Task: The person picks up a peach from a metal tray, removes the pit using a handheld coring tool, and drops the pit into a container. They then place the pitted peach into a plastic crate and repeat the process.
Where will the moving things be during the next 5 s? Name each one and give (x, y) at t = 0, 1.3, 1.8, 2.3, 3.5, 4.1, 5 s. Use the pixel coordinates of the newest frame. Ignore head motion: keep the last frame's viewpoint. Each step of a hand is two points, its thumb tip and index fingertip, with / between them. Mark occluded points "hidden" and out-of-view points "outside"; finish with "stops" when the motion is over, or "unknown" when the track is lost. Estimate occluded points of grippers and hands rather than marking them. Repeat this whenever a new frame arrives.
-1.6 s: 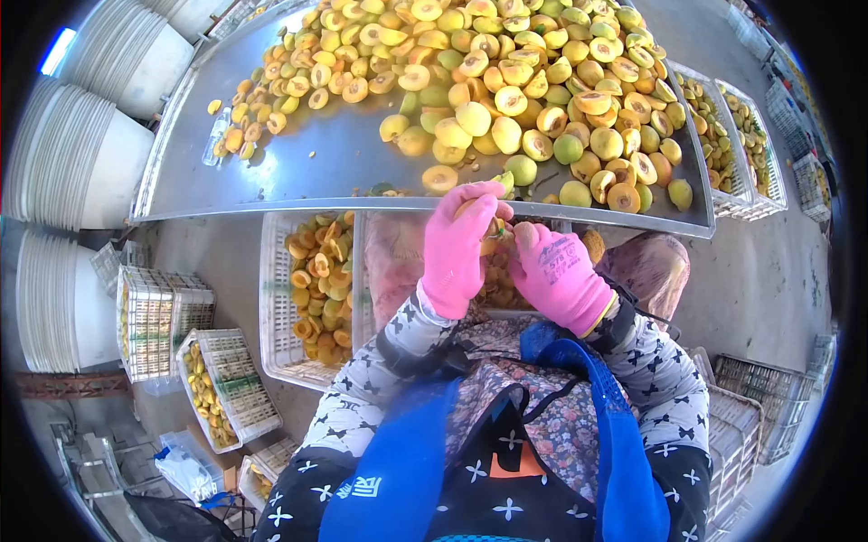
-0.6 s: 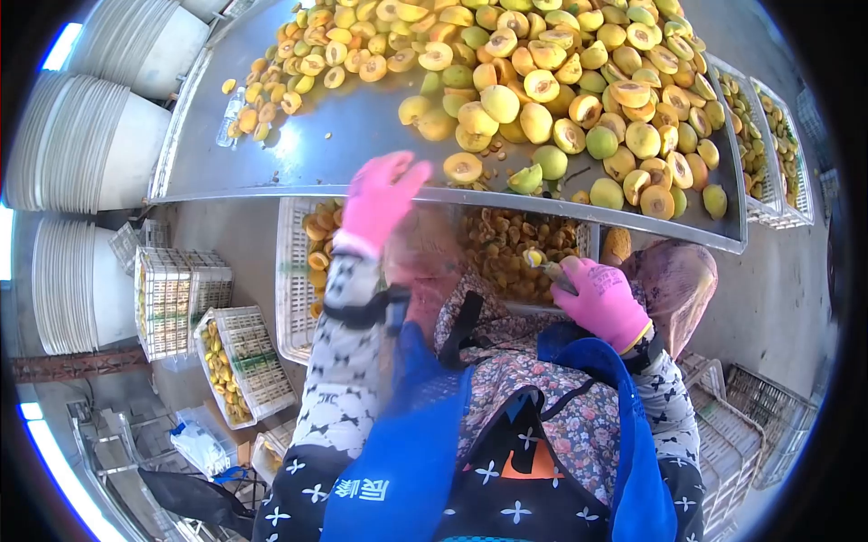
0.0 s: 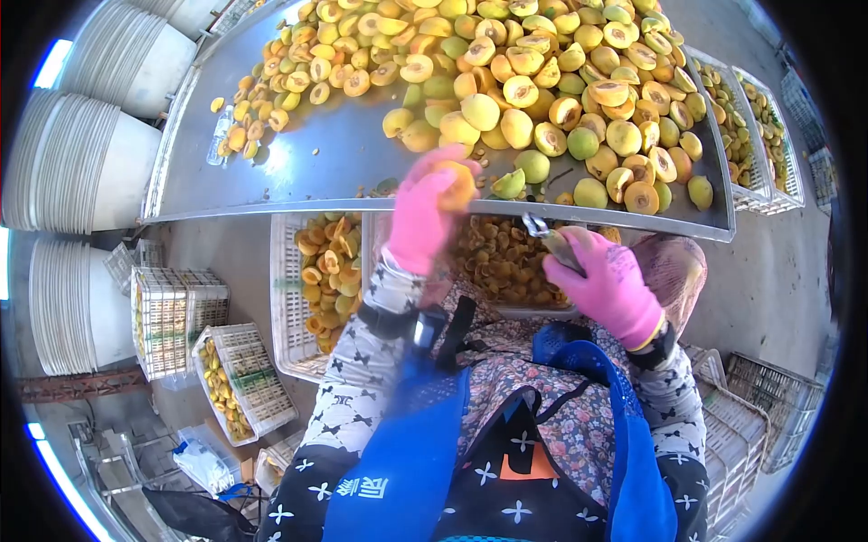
handheld coring tool: (553, 241) (557, 282) (567, 261) (536, 232) (504, 262) (517, 280) (527, 285)
yellow peach half: (420, 135) (420, 135) (420, 146) (436, 166) (491, 228) (504, 248) hidden
yellow peach half: (399, 123) (399, 123) (399, 123) (399, 123) (399, 123) (399, 123) (387, 137)
left hand: (448, 172)/(463, 159) (377, 214)/(371, 189) (428, 169)/(414, 129) (436, 183)/(442, 139) (479, 191)/(499, 193) (500, 206)/(519, 215) (400, 146)/(389, 123)
right hand: (552, 267)/(560, 237) (556, 293)/(568, 281) (570, 282)/(581, 268) (529, 259)/(538, 223) (497, 290)/(510, 270) (506, 313)/(504, 314) (528, 306)/(537, 291)

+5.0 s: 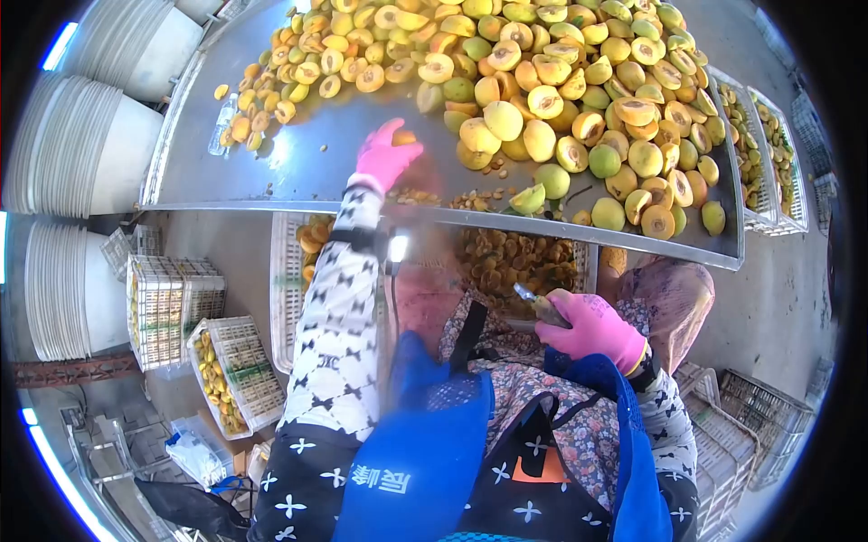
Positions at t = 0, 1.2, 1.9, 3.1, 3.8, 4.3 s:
handheld coring tool: (542, 306) (527, 278) (540, 318) (578, 254) (522, 289) (515, 289)
yellow peach half: (403, 140) (512, 252) (524, 279) hidden hidden hidden
yellow peach half: (479, 134) (479, 134) (479, 134) (486, 195) (516, 250) (509, 245)
left hand: (417, 150)/(405, 124) (505, 227)/(513, 214) (529, 241)/(555, 252) (470, 164)/(503, 160) (494, 223)/(513, 211) (493, 219)/(517, 213)
right hand: (543, 329)/(552, 313) (512, 306)/(531, 287) (529, 351)/(525, 350) (575, 279)/(585, 246) (512, 316)/(523, 293) (505, 322)/(510, 310)

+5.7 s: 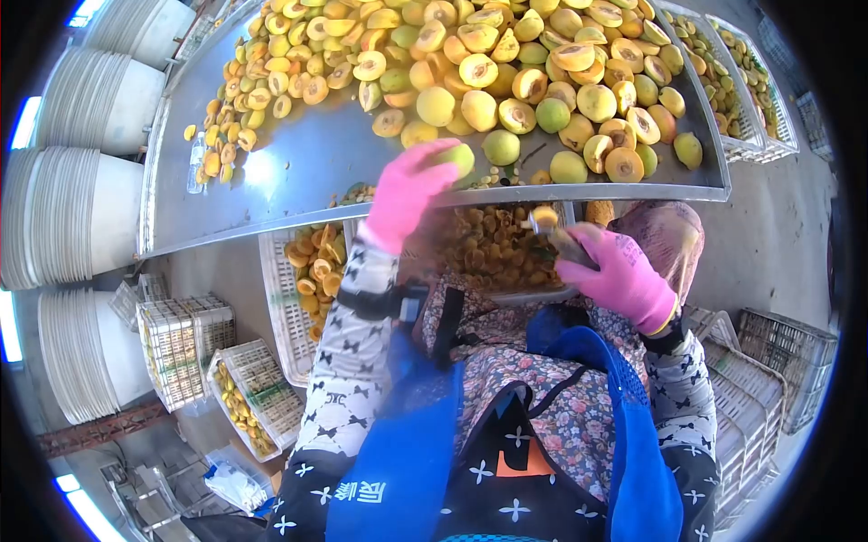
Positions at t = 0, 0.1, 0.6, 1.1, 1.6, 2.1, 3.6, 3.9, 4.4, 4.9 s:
handheld coring tool: (563, 241) (554, 220) (534, 240) (481, 241) (494, 237) (500, 236) (469, 174) (470, 232) (462, 238) (448, 270)
green peach half: (454, 160) (430, 167) (376, 207) (443, 224) (461, 233) (464, 237) (450, 214) (402, 215) (422, 222) (432, 226)
left hand: (445, 160)/(455, 150) (404, 165)/(426, 148) (354, 216)/(377, 177) (410, 205)/(434, 179) (436, 206)/(458, 187) (463, 219)/(465, 205) (406, 206)/(440, 174) (351, 210)/(389, 173) (425, 209)/(421, 196) (406, 204)/(429, 206)
right hand: (565, 260)/(578, 242) (554, 250)/(565, 225) (537, 265)/(544, 233) (480, 268)/(488, 234) (495, 256)/(507, 237) (509, 260)/(514, 241) (471, 208)/(469, 177) (476, 243)/(472, 212) (465, 276)/(468, 247) (441, 303)/(446, 293)

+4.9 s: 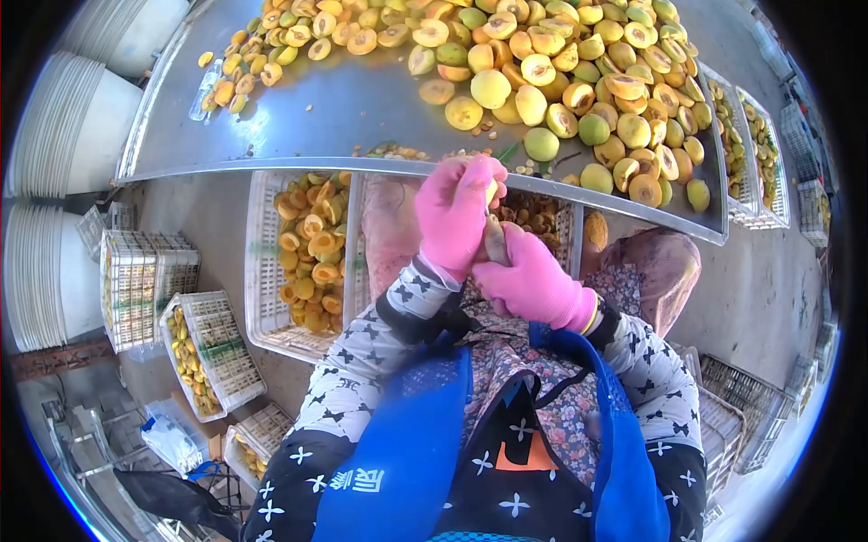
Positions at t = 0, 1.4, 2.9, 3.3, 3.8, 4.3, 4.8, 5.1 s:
handheld coring tool: (494, 240) (489, 260) (472, 263) (466, 268) (510, 273) (581, 233) (550, 243) (533, 225)
green peach half: (488, 192) hidden (457, 228) (457, 232) hidden hidden hidden hidden
yellow peach half: (462, 112) (462, 112) (462, 112) (462, 112) (462, 112) (472, 114) (468, 174) (504, 199)
left hand: (476, 162)/(493, 172) (466, 194)/(483, 196) (440, 192)/(473, 215) (438, 195)/(469, 215) (338, 207)/(333, 193) (486, 125)/(466, 95) (442, 142)/(479, 137) (486, 172)/(514, 158)
right hand: (480, 271)/(485, 263) (473, 291)/(473, 282) (470, 292)/(473, 283) (459, 301)/(458, 300) (511, 300)/(517, 291) (576, 255)/(584, 226) (549, 264)/(559, 235) (527, 246)/(538, 215)

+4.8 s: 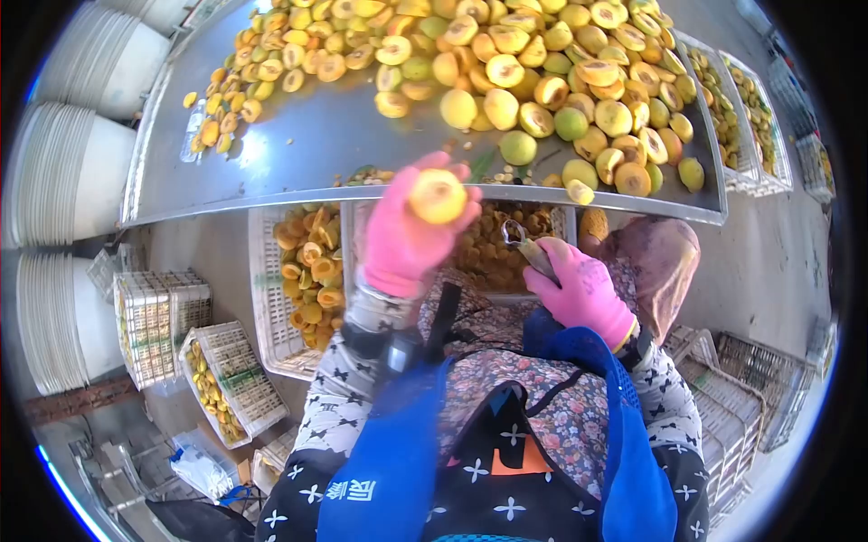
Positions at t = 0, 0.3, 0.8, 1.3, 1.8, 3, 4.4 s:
handheld coring tool: (530, 252) (505, 239) (489, 259) (485, 271) (540, 290) (524, 211) (490, 256)
yellow peach half: (437, 195) (470, 220) (476, 228) (473, 233) hidden hidden hidden
yellow peach half: (392, 103) (392, 103) (392, 103) (392, 103) (392, 103) (483, 195) (476, 220)
left hand: (403, 169)/(442, 156) (446, 195)/(476, 174) (457, 194)/(470, 187) (452, 177)/(490, 206) (328, 217)/(331, 202) (467, 184)/(479, 152) (457, 178)/(479, 186)
right hand: (531, 274)/(539, 243) (501, 261)/(509, 228) (482, 286)/(495, 264) (477, 307)/(475, 303) (554, 301)/(541, 285) (502, 237)/(515, 206) (484, 277)/(495, 256)

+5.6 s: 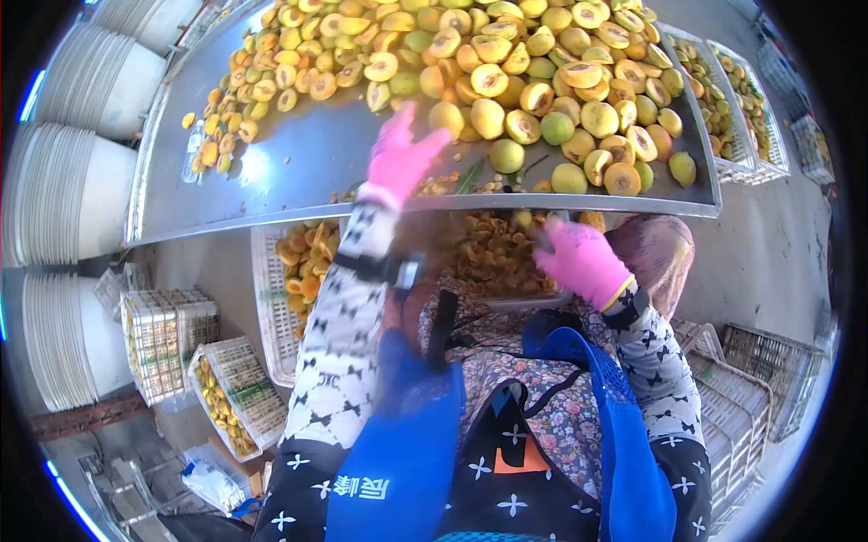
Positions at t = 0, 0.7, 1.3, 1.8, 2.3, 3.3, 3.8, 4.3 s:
handheld coring tool: (549, 237) (481, 226) (465, 280) (524, 311) (548, 265) (501, 262) (509, 249) (505, 244)
yellow peach half: (446, 119) (442, 212) (462, 232) (336, 269) hidden hidden hidden hidden
yellow peach half: hidden (458, 129) (458, 129) (458, 129) (465, 168) (476, 249) (470, 223) (466, 232)
yellow peach half: (487, 118) (487, 118) (487, 118) (487, 118) (490, 124) (445, 158) stops
left hand: (439, 138)/(412, 110) (416, 177)/(452, 165) (434, 174)/(477, 193) (335, 231)/(336, 212) (486, 135)/(498, 102) (465, 205)/(486, 216) (435, 200)/(471, 172) (439, 205)/(463, 179)
right hand: (537, 261)/(549, 245) (481, 245)/(491, 213) (455, 307)/(460, 297) (524, 328)/(528, 309) (546, 287)/(554, 266) (508, 285)/(515, 270) (502, 266)/(517, 249) (510, 267)/(515, 240)

